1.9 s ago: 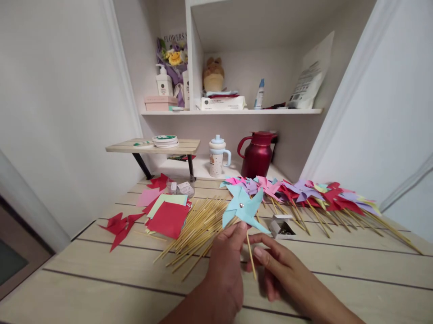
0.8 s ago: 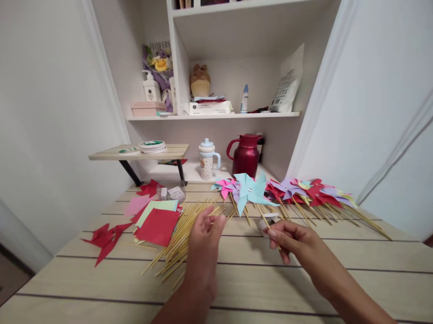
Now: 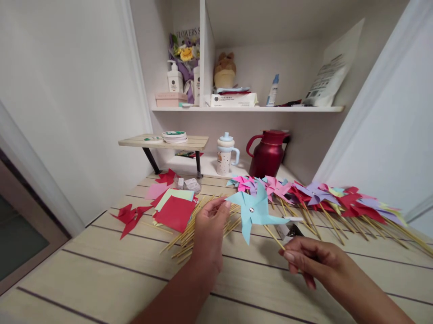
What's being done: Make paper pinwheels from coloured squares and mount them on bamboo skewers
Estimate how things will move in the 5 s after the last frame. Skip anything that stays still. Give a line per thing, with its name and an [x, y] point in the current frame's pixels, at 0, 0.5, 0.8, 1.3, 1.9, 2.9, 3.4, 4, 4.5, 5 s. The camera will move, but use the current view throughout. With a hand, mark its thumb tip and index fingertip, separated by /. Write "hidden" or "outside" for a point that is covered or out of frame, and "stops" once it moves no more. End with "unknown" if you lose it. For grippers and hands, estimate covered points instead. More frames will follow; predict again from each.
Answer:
light blue paper pinwheel on a skewer: [253, 212] [252, 212] [251, 213] [250, 214] [260, 201] [255, 204] [251, 208] [255, 205] [255, 204] [275, 187]
left hand: [231, 200]/[226, 199] [228, 195]/[226, 195] [228, 199]/[225, 200] [228, 198]/[226, 201] [251, 214]/[248, 219] [246, 213]/[241, 214] [233, 205]/[228, 198] [235, 206]/[236, 214] [240, 209]/[226, 194] [251, 224]/[256, 224]
right hand: [280, 251]/[285, 266] [282, 252]/[285, 266] [281, 251]/[286, 268] [279, 252]/[287, 267] [282, 242]/[287, 257] [283, 245]/[290, 261] [282, 248]/[287, 263] [283, 245]/[288, 263] [284, 245]/[289, 259] [298, 232]/[293, 248]

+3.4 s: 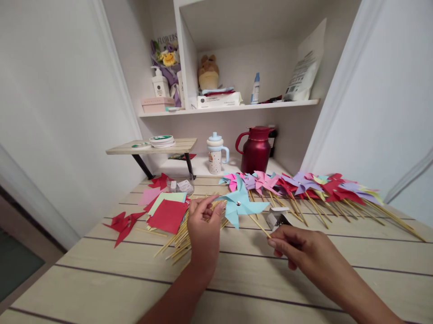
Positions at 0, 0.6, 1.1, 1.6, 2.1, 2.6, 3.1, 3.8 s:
light blue paper pinwheel on a skewer: [240, 204] [242, 201] [243, 200] [258, 181] [259, 181] [257, 181] [271, 176] hidden
left hand: [220, 203]/[216, 197] [223, 204]/[225, 211] [227, 206]/[215, 193] [237, 219]/[244, 219] [242, 222]/[249, 224] [246, 225]/[252, 226] [247, 227]/[250, 229] [252, 236]/[254, 246]
right hand: [270, 239]/[275, 253] [268, 236]/[275, 252] [270, 236]/[276, 248] [279, 222]/[277, 238] [280, 224]/[272, 237] [277, 225]/[275, 238] [283, 210]/[282, 219] unknown

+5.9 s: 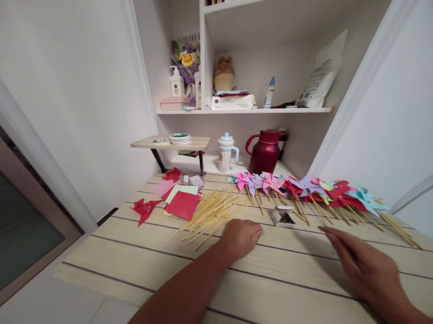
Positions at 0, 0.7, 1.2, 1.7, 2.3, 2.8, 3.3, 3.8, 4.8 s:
red paper square with diagonal cuts: [183, 204] [183, 204] [184, 201] [186, 203] [174, 195] [234, 194] [260, 206] [273, 207] [277, 205]
left hand: [262, 233]/[261, 237] [206, 213]/[199, 191] [195, 210]/[191, 193] [195, 212]/[193, 195] [178, 192]/[179, 195] [227, 185]/[229, 185] [247, 192]/[250, 192] [260, 202]/[262, 201] [256, 199]/[266, 201]
right hand: [331, 241]/[320, 230] [293, 254]/[285, 248] [295, 255]/[287, 251] [295, 255]/[287, 252] [297, 249]/[290, 249] [276, 189]/[264, 187] [271, 205]/[266, 194] [282, 198]/[283, 200] [288, 197]/[292, 199]

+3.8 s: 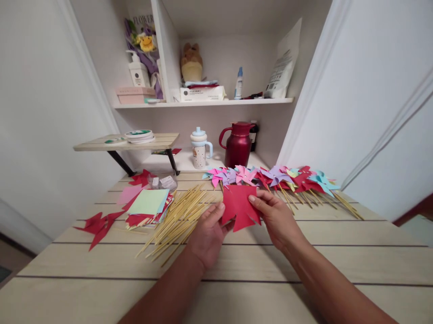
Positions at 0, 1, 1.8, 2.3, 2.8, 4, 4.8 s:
red paper square with diagonal cuts: [240, 206] [244, 204] [240, 197] [230, 204] [224, 204] [225, 201] [235, 202]
left hand: [226, 203]/[230, 200] [223, 200]/[234, 200] [234, 209]/[242, 204] [225, 201]/[233, 197] [212, 197]/[221, 189] [213, 197]/[228, 190] [222, 199]/[240, 198]
right hand: [249, 195]/[250, 197] [254, 194]/[259, 195] [253, 196]/[255, 195] [241, 203]/[247, 194] [246, 204]/[246, 196] [236, 219]/[227, 209] [238, 213]/[239, 215]

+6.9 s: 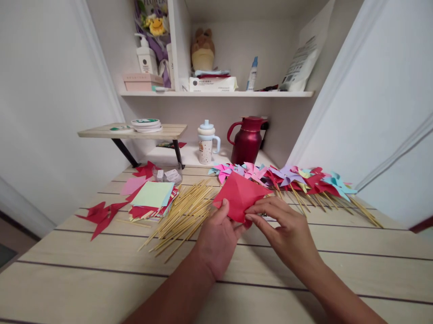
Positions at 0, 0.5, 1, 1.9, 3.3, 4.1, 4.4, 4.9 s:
red paper square with diagonal cuts: [240, 196] [236, 195] [238, 196] [240, 203] [243, 204] [257, 215] [263, 216] [269, 203]
left hand: [230, 196]/[241, 190] [225, 193]/[239, 187] [232, 197]/[245, 193] [252, 213]/[259, 207] [252, 212]/[259, 203] [257, 215]/[266, 225] [255, 215]/[263, 226] [240, 203]/[227, 184]
right hand: [250, 213]/[248, 215] [251, 216]/[239, 205] [248, 212]/[248, 218] [251, 210]/[251, 218] [250, 213]/[253, 222] [266, 199]/[267, 178] [260, 206]/[257, 207] [272, 189]/[265, 191]

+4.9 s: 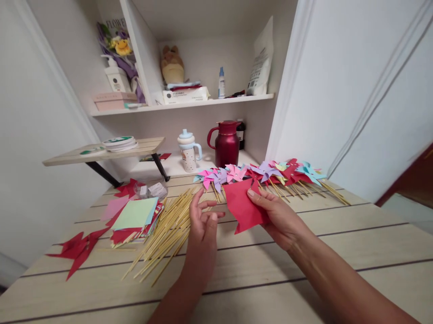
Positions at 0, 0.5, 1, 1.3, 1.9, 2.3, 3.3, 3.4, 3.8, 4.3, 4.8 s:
red paper square with diagonal cuts: [245, 204] [240, 212] [235, 211] [237, 210] [236, 210] [234, 215] [232, 218] [232, 218] [233, 212] [231, 209] [230, 214]
left hand: [218, 210]/[206, 192] [236, 223]/[241, 224] [232, 220]/[233, 217] [228, 214]/[223, 201] [229, 219]/[229, 224] [226, 217]/[227, 223] [223, 218]/[227, 222] [225, 218]/[228, 223] [216, 211]/[206, 197] [227, 214]/[226, 206] [224, 216]/[223, 212]
right hand: [245, 190]/[241, 193] [242, 194]/[238, 201] [236, 207]/[232, 204] [240, 202]/[235, 203] [237, 203]/[235, 205] [233, 208]/[230, 213] [228, 225]/[228, 219] [229, 221]/[228, 219] [231, 211]/[228, 211] [230, 210]/[226, 205] [227, 212]/[223, 209]

